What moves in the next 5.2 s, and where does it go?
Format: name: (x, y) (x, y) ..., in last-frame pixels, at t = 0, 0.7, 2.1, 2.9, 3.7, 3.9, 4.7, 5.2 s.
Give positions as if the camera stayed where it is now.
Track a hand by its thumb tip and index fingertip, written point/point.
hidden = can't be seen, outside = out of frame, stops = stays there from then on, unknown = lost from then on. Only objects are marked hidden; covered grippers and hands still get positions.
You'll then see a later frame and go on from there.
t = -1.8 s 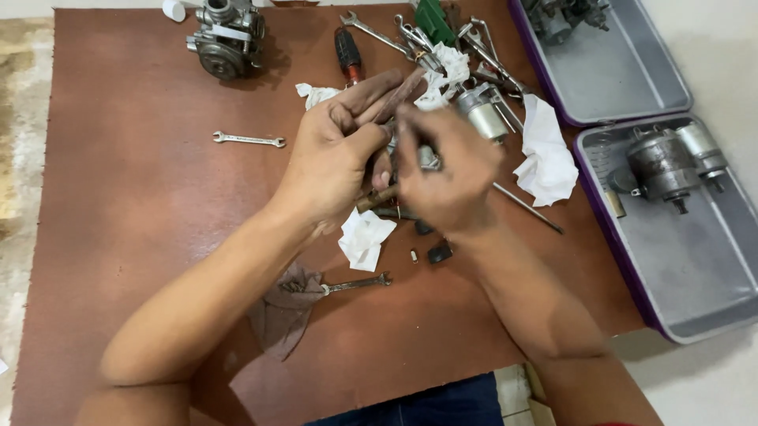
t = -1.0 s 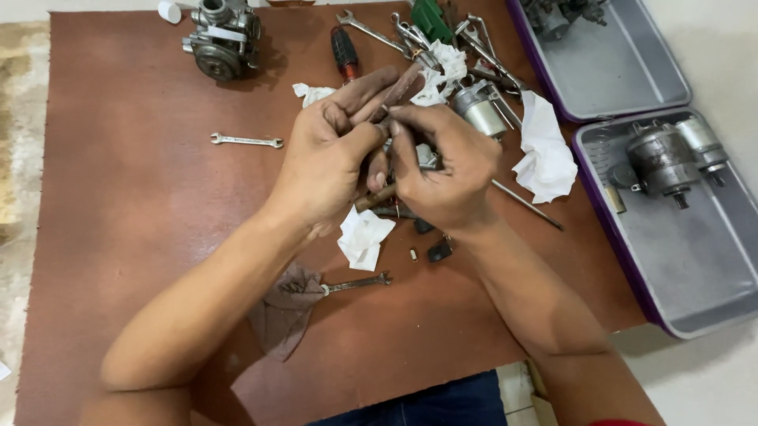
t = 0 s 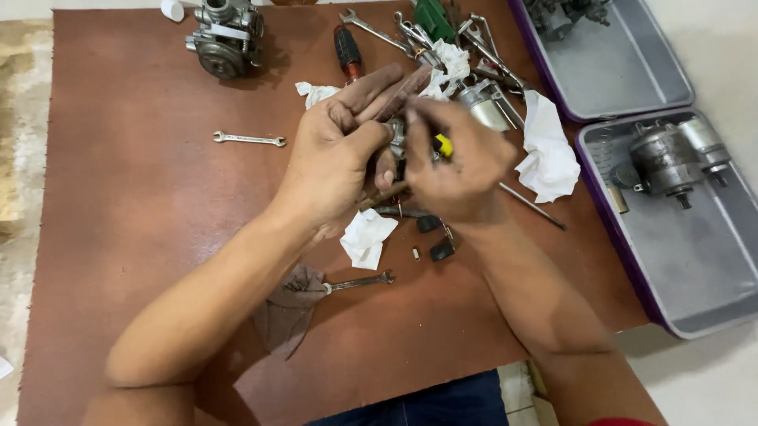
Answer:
small thin metal pin: (405, 93) (408, 94) (410, 101) (411, 95) hidden hidden (419, 102) (409, 83)
left hand: (384, 136)/(400, 73) (390, 133)/(407, 75) (388, 133)/(410, 68) (380, 141)/(399, 74) (384, 134)/(408, 68) (385, 138)/(400, 64) (382, 133)/(394, 56) (383, 131)/(406, 52)
right hand: (409, 112)/(416, 100) (412, 111)/(422, 99) (417, 118)/(433, 104) (417, 111)/(429, 98) (410, 120)/(421, 104) (403, 120)/(418, 102) (427, 118)/(426, 99) (416, 103)/(423, 88)

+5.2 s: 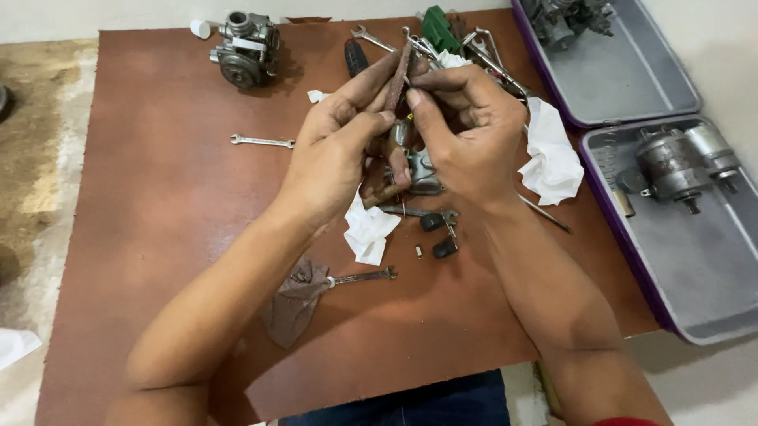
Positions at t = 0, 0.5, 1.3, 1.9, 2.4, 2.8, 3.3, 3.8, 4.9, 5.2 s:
folded brown sandpaper strip: (398, 78) (390, 87) (390, 96) (390, 97) (386, 88) (387, 86) (394, 93) (400, 95) stops
small thin metal pin: (406, 80) (396, 96) (398, 91) (384, 115) (412, 104) (438, 94) (410, 99) (401, 105) hidden hidden
left hand: (382, 125)/(404, 54) (388, 118)/(398, 75) (376, 126)/(387, 91) (375, 126)/(386, 90) (374, 116)/(381, 79) (374, 117)/(385, 77) (381, 123)/(390, 86) stops
right hand: (414, 99)/(419, 84) (400, 108)/(402, 97) (404, 97)/(406, 90) (390, 119)/(391, 113) (393, 118)/(396, 112) (446, 91)/(457, 68) (423, 107)/(422, 94) (408, 113)/(412, 111) (408, 115)/(409, 112) (405, 125)/(407, 114)

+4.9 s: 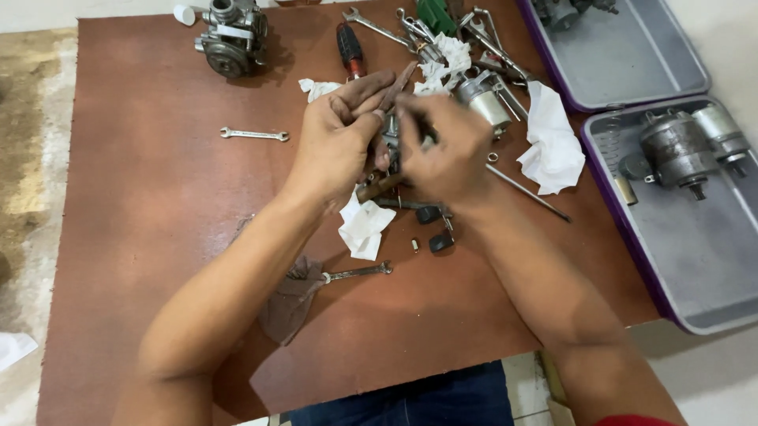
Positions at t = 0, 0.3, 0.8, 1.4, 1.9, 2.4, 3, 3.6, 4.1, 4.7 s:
folded brown sandpaper strip: (397, 88) (395, 87) (399, 84) (400, 86) (407, 82) (406, 85) (407, 84) (411, 82) (409, 84) (407, 88)
small thin metal pin: hidden hidden (407, 86) (405, 91) (402, 95) hidden hidden (404, 106) (405, 99) (389, 116)
right hand: (402, 105)/(403, 101) (399, 114)/(400, 103) (415, 101)/(415, 89) (399, 114)/(402, 109) (410, 110)/(414, 96) (409, 103)/(416, 98) (418, 100)/(421, 95) (410, 118)/(420, 97) (415, 110)/(419, 102) (399, 128)/(402, 115)

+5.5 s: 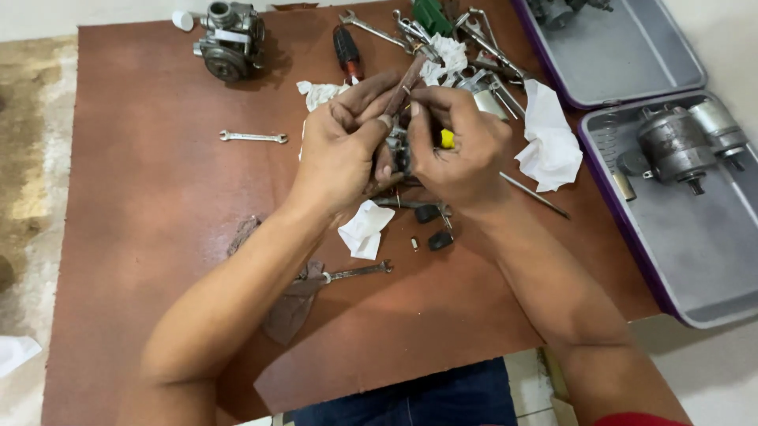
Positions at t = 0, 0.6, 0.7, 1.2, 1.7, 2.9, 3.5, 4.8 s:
small thin metal pin: (406, 90) (404, 100) (405, 99) (405, 99) hidden (399, 109) (401, 104) (398, 114)
left hand: (387, 126)/(402, 83) (382, 125)/(392, 83) (384, 126)/(393, 83) (383, 127)/(388, 78) (382, 130)/(384, 74) (382, 128)/(384, 78) (388, 124)/(392, 83) (391, 133)/(406, 108)
right hand: (416, 102)/(421, 93) (414, 116)/(423, 99) (414, 116)/(420, 102) (413, 112)/(417, 96) (407, 121)/(407, 110) (407, 118)/(411, 106) (413, 115)/(412, 100) (410, 118)/(405, 116)

